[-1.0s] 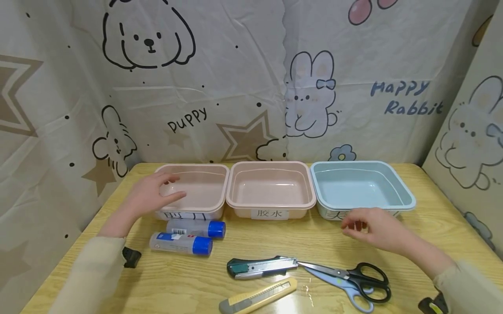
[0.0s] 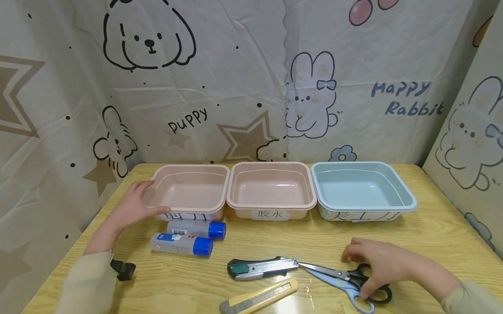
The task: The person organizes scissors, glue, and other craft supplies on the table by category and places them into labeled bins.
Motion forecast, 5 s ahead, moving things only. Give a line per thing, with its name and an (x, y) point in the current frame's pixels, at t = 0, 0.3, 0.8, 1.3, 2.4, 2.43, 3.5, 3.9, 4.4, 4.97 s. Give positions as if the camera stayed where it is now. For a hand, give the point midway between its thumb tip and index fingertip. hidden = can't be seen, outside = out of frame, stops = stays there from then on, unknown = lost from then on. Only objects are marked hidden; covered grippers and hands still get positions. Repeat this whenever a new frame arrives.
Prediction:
black-handled scissors: (351, 277) (351, 276) (347, 265) (309, 234) (234, 193) (233, 192) (198, 183) (195, 188) (197, 194) (198, 197)
right hand: (347, 275) (349, 278) (350, 270) (314, 236) (241, 196) (239, 195) (202, 185) (201, 192) stops

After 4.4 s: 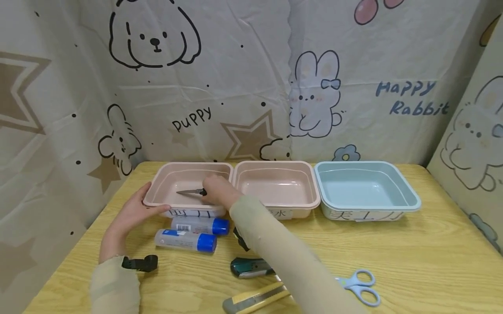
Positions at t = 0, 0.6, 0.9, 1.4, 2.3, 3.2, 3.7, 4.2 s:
light blue scissors: (348, 283) (348, 283) (348, 283) (348, 283) (348, 283) (346, 284) (347, 284) (336, 265)
right hand: (207, 195) (205, 194) (211, 202) (230, 211) (290, 222) (336, 277) (346, 280) (339, 264)

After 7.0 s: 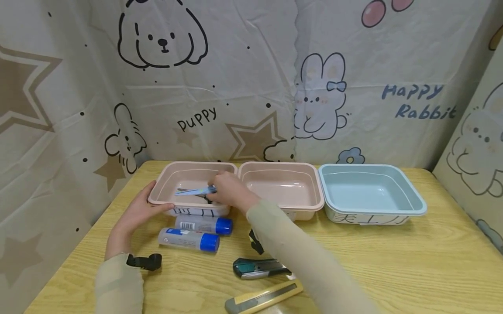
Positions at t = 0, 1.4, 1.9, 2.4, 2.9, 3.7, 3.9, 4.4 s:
right hand: (209, 189) (237, 186) (276, 186) (309, 189) (340, 189) (388, 188) (392, 190) (398, 192)

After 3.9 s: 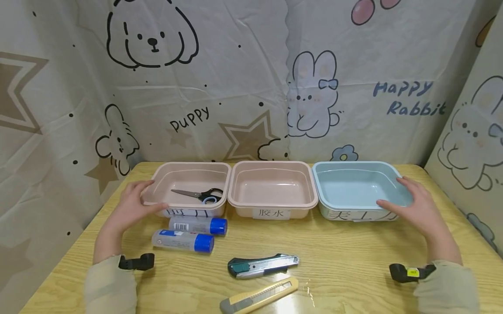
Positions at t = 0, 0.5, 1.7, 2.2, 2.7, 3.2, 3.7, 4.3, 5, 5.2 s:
clear glue bottle with blue cap: (183, 241) (183, 241) (185, 240) (184, 242) (202, 233) (228, 210) (251, 189) (272, 182) (271, 187) (270, 188)
left hand: (162, 191) (184, 193) (192, 240) (193, 242) (207, 231) (231, 208) (252, 188) (271, 182) (272, 185) (272, 187)
right hand: (385, 186) (391, 189) (396, 193) stops

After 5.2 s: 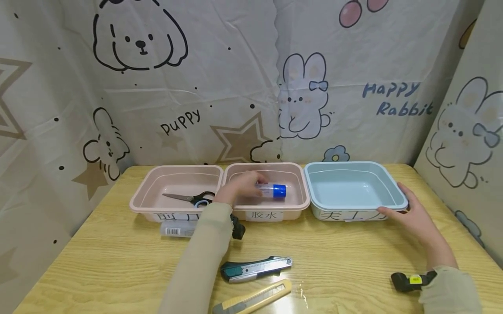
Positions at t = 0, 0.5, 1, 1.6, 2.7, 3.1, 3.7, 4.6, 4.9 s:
clear glue bottle with blue cap: (187, 229) (187, 229) (187, 229) (187, 229) (191, 235) (191, 237) (197, 233) (226, 199) (243, 188)
left hand: (264, 188) (264, 187) (246, 188) (213, 208) (194, 231) (193, 235) (199, 230) (227, 198) (242, 187)

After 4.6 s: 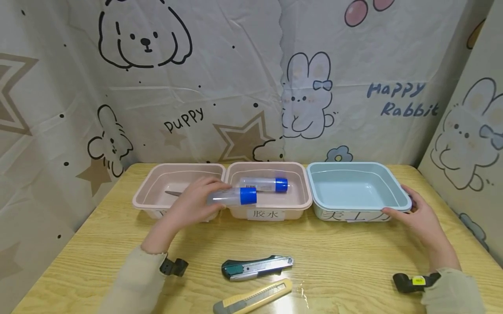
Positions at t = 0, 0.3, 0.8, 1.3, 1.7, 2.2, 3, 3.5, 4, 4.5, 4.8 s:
clear glue bottle with blue cap: (229, 197) (245, 186) (263, 184) (263, 191) (265, 196) (265, 201) stops
green and silver utility knife: (258, 268) (258, 268) (258, 268) (258, 268) (258, 268) (258, 268) (258, 268) (258, 268) (258, 268) (259, 264) (261, 257)
left hand: (229, 196) (245, 186) (260, 182) (263, 189) (266, 193) (265, 191) (256, 217) (254, 252) (250, 270) (251, 265) (253, 258)

